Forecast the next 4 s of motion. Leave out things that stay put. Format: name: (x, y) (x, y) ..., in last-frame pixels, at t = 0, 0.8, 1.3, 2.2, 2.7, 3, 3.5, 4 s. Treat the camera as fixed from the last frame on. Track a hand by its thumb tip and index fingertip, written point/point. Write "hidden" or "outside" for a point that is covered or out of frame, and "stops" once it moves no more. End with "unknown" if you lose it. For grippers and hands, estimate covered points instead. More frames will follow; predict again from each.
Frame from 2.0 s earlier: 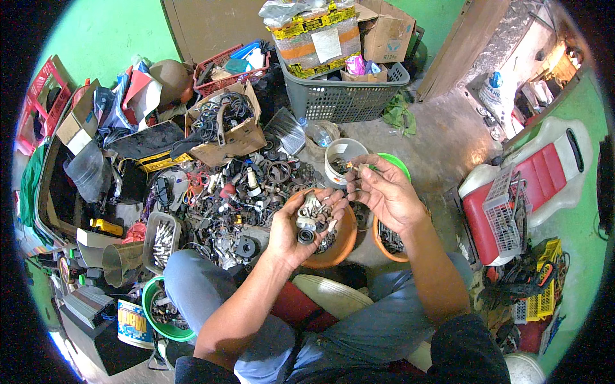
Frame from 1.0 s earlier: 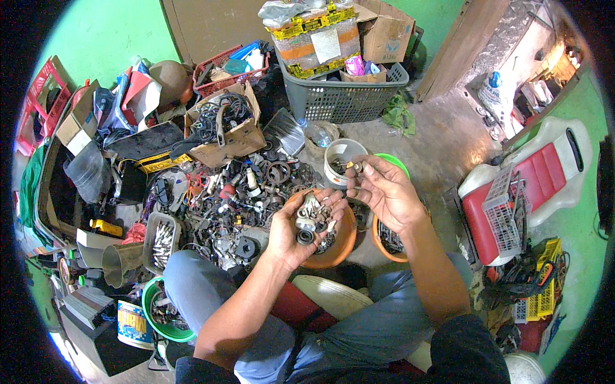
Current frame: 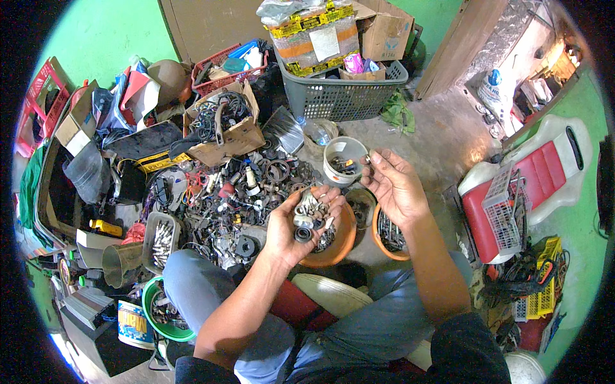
left hand: (300, 194)/(327, 188) (298, 193)/(324, 188) (292, 193)/(318, 184) stops
right hand: (377, 156)/(371, 152) (366, 167)/(370, 165) (365, 197)/(368, 193) (360, 203)/(364, 200) (350, 187)/(352, 185) (334, 197)/(333, 188) (329, 213)/(325, 201) (331, 207)/(333, 196)

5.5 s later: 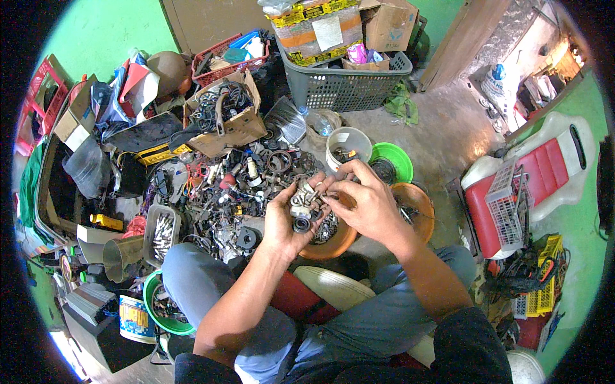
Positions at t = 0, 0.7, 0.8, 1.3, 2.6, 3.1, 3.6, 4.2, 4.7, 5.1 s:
short silver metal rod: hidden (324, 193) (330, 188) (365, 171) hidden hidden hidden hidden hidden hidden
small round metal piece: hidden hidden hidden hidden hidden hidden hidden (332, 185) (342, 172) (351, 168)
right hand: (331, 199)/(333, 191) (334, 198)/(336, 188) (335, 192)/(338, 185) (366, 159)/(357, 156) (345, 191)/(344, 184) (325, 209)/(321, 194) (325, 209)/(327, 197) (334, 189)/(335, 177) (352, 168)/(343, 164) (356, 166)/(350, 164)

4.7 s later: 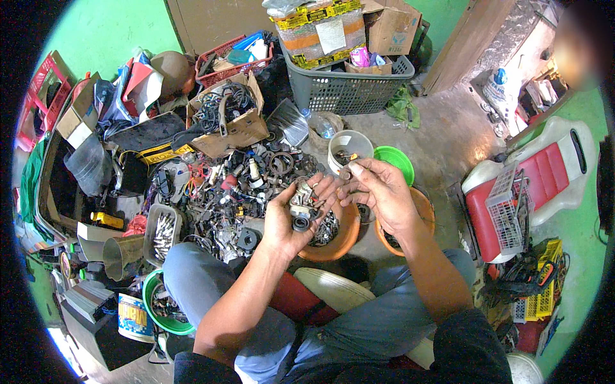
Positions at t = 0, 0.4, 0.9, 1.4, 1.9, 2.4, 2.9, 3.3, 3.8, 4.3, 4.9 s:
small metal bolt: hidden hidden hidden hidden hidden (320, 201) (328, 192) (340, 182) (346, 178) hidden hidden
right hand: (354, 170)/(346, 167) (358, 168)/(353, 167) (360, 176)/(358, 173) (349, 208)/(351, 202) (331, 203)/(331, 193) (327, 206)/(331, 198) (335, 191)/(333, 187) (345, 180)/(338, 188) (349, 179)/(345, 182) (339, 203)/(339, 196) (329, 206)/(329, 195)

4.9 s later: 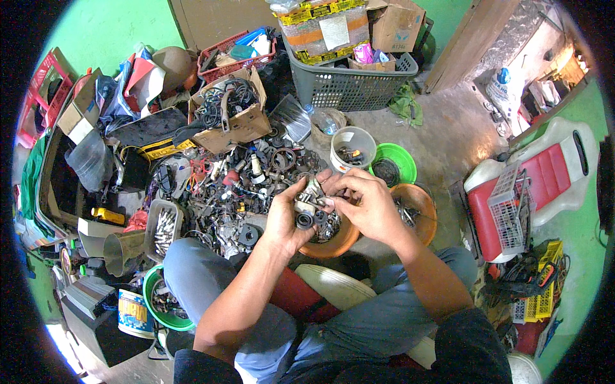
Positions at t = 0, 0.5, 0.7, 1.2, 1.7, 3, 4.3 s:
handful of small metal parts: (308, 202) (307, 203) (305, 204) (287, 212) (248, 177) (291, 202) (301, 204)
small metal fastener: hidden (335, 183) (337, 174) (326, 160) (298, 136) hidden hidden
left hand: (304, 177)/(329, 170) (301, 176)/(327, 170) (298, 178)/(324, 170) (272, 180)/(304, 166) (241, 144)/(274, 142) (279, 175)/(308, 163) (289, 178)/(313, 162)
right hand: (333, 202)/(333, 191) (342, 184)/(341, 179) (345, 177)/(344, 172) (334, 157)/(331, 152) (311, 132)/(299, 131) (344, 198)/(347, 192) (361, 173)/(356, 177)

